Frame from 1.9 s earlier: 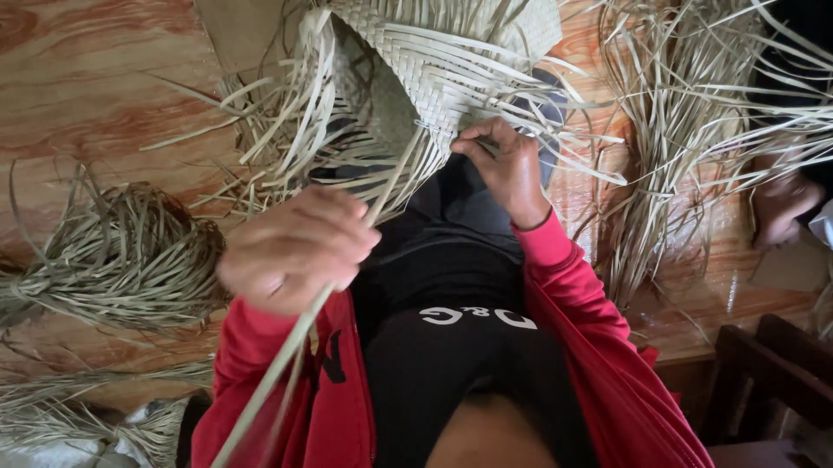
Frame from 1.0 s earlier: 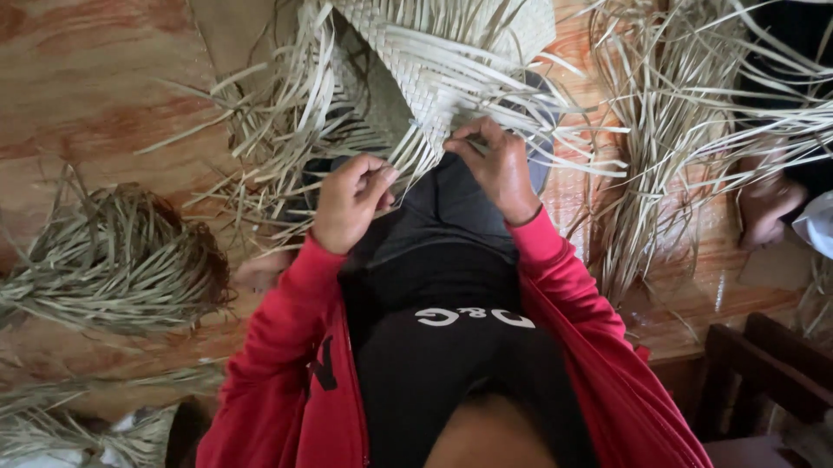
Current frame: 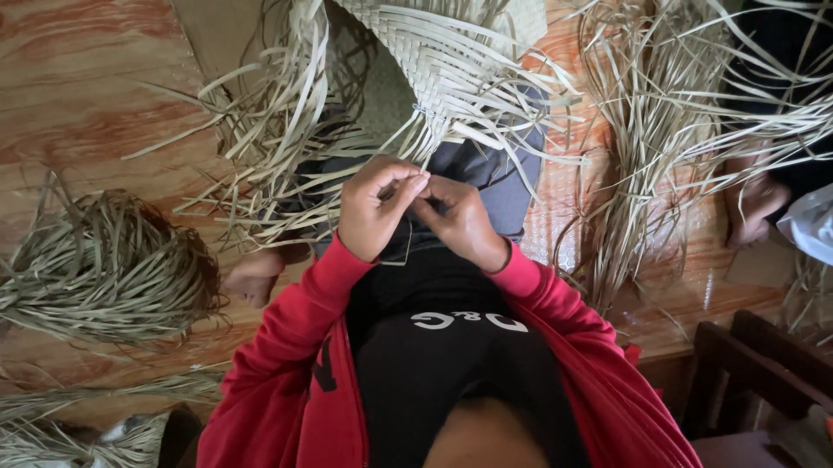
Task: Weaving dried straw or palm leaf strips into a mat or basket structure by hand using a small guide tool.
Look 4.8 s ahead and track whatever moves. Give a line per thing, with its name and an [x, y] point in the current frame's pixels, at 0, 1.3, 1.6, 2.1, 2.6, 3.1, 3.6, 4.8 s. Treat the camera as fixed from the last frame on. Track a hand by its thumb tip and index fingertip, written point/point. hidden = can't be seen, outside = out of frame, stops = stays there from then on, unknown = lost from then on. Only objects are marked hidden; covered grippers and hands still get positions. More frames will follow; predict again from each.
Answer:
partly woven palm leaf basket: [416, 65] [408, 67] [408, 70] [408, 66] [407, 68] [406, 71] [401, 67] [394, 62]
small metal guide needle: [427, 186] [445, 141] [445, 145] [444, 147] [445, 148] [522, 168] hidden [462, 136]
long dried palm strip: [423, 156] [406, 129] [406, 134] [432, 140] [456, 146] [478, 152] [546, 154] hidden
left hand: [422, 176]/[421, 170] [403, 130]/[402, 125] [409, 131]/[401, 125] [413, 136]/[394, 121] [411, 139]/[405, 149] [400, 137]/[391, 142] [390, 138]/[380, 131] [334, 144]/[298, 139]
right hand: [408, 199]/[416, 206] [446, 146]/[446, 133] [444, 149]/[446, 136] [441, 150]/[448, 145] [440, 151]/[439, 148] [539, 186]/[533, 170] [662, 224]/[665, 213] [432, 147]/[435, 142]

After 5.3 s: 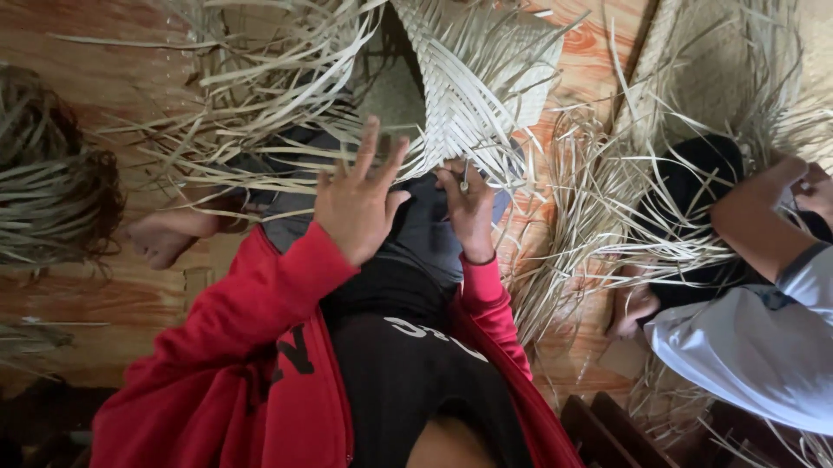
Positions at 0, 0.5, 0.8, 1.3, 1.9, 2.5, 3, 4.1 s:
partly woven palm leaf basket: [442, 85] [440, 86] [438, 81] [438, 76] [440, 82] [452, 86] [455, 85] [462, 87]
small metal guide needle: [465, 175] [461, 175] [458, 175] [486, 218] [483, 200] [479, 175] [462, 172] [463, 163]
left hand: [404, 186]/[404, 140] [421, 214]/[415, 196] [426, 167]/[410, 142] [430, 139]/[419, 129] [430, 148]/[421, 124] [430, 155]/[425, 147] [431, 141]/[444, 140] [434, 145]/[432, 151]
right hand: [436, 171]/[439, 166] [435, 169]/[433, 167] [434, 169]/[434, 166] [478, 231]/[480, 228] [501, 240]/[517, 234] [444, 176]/[451, 174] [435, 176]/[442, 175] [438, 162]/[461, 153]

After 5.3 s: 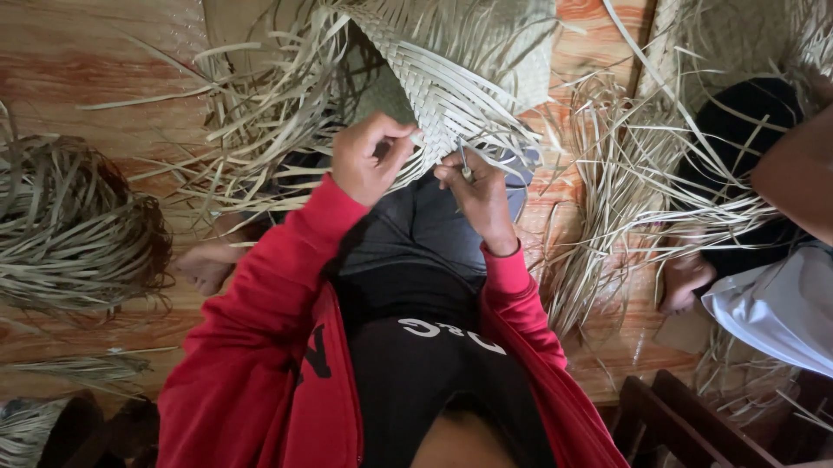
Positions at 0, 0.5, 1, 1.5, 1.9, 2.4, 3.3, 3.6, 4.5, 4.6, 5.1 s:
small metal guide needle: [465, 162] [465, 161] [456, 161] [467, 161] [487, 170] [478, 176] [471, 156] [468, 157] [458, 171] stops
left hand: [412, 130]/[412, 133] [409, 139]/[416, 128] [414, 128]/[402, 139] [429, 147]/[420, 141] [428, 147]/[418, 131] [420, 140]/[415, 134] [420, 148]/[416, 134] [430, 148]/[423, 134] [404, 128]/[404, 136] [407, 127]/[408, 140] [422, 152]/[403, 152]
right hand: [433, 170]/[438, 171] [436, 167]/[440, 170] [430, 170]/[435, 173] [442, 169]/[445, 170] [471, 177]/[474, 179] [465, 180]/[471, 180] [446, 160]/[449, 161] [446, 156]/[449, 157] [455, 180]/[455, 172] [458, 176]/[458, 167] [453, 174]/[450, 175]

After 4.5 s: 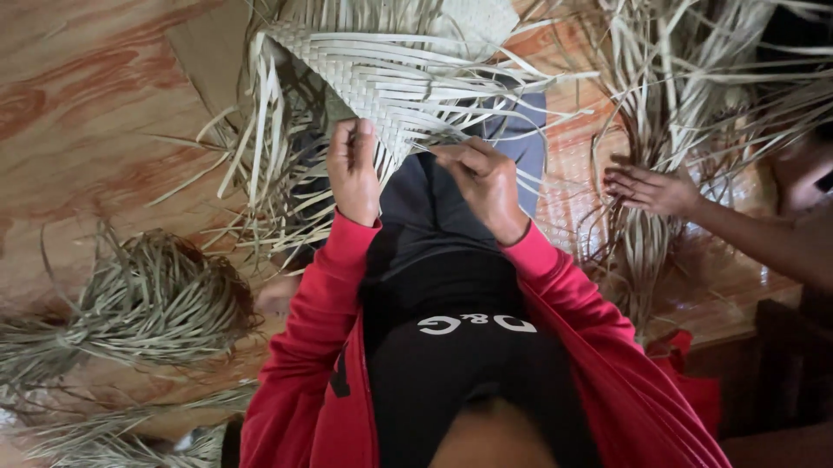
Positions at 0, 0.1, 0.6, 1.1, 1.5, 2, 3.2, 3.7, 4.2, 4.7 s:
partly woven palm leaf basket: [377, 75] [379, 77] [382, 80] [389, 90] [391, 91] [389, 93] [388, 98] stops
small metal guide needle: [436, 147] [434, 146] [432, 147] [432, 153] [430, 153] [431, 157] [431, 158] [434, 164] [436, 166] [433, 172]
left hand: [369, 126]/[376, 131] [368, 125]/[377, 135] [399, 140]/[381, 148] [403, 153]/[402, 162] [402, 154]/[402, 155] [404, 157]/[399, 163] [398, 166]/[400, 173] [399, 170]/[405, 174] [391, 169]/[408, 163] [392, 172]/[399, 169]
right hand: [437, 157]/[432, 150] [438, 152]/[430, 144] [433, 152]/[429, 154] [445, 158]/[429, 154] [450, 163]/[430, 161] [438, 159]/[428, 159] [442, 164]/[431, 164] [445, 165]/[435, 169] stops

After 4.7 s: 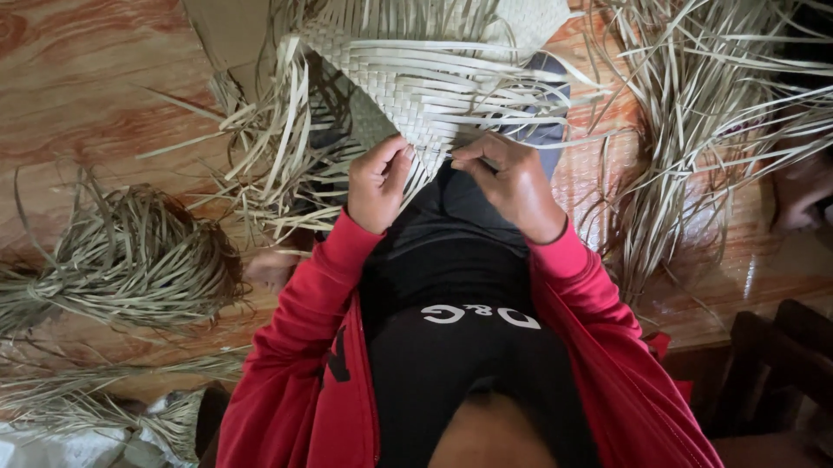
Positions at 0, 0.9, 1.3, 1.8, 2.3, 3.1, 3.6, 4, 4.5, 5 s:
partly woven palm leaf basket: [409, 75] [411, 73] [402, 65] [405, 51] [409, 52] [416, 44] stops
small metal guide needle: [450, 156] [451, 155] [447, 144] hidden hidden [435, 129] hidden hidden hidden hidden
long dried palm strip: hidden hidden hidden [402, 194] [303, 237] [405, 127] stops
left hand: [406, 152]/[414, 150] [412, 152]/[416, 142] [404, 145]/[390, 107] [408, 166]/[419, 176] [162, 381]/[148, 356] [404, 147]/[399, 144] [392, 142]/[393, 144] [391, 139]/[392, 141] [387, 134]/[389, 134] [387, 131]/[389, 133]
right hand: [459, 157]/[455, 154] [451, 162]/[454, 153] [445, 152]/[449, 143] [452, 147]/[459, 136] [447, 140]/[452, 132] [449, 133]/[459, 124] [454, 133]/[460, 125] stops

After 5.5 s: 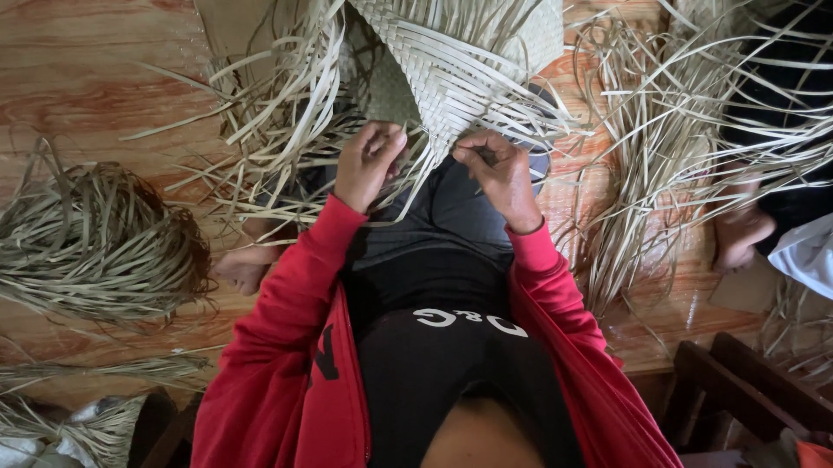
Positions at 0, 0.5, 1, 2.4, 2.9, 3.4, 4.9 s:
small metal guide needle: hidden hidden hidden [452, 149] [464, 151] [519, 176] [471, 138]
long dried palm strip: [410, 133] [417, 129] [417, 133] hidden hidden [487, 162] hidden
left hand: [406, 135]/[402, 132] [409, 129]/[407, 126] [413, 140]/[410, 138] [432, 141]/[414, 133] [429, 145]/[417, 147] [425, 147]/[414, 145] [360, 123]/[320, 69]
right hand: [457, 149]/[460, 145] [456, 150]/[458, 144] [456, 150]/[459, 144] [448, 152]/[458, 147] [478, 163]/[471, 156] [533, 188]/[528, 182] [454, 144]/[465, 138]

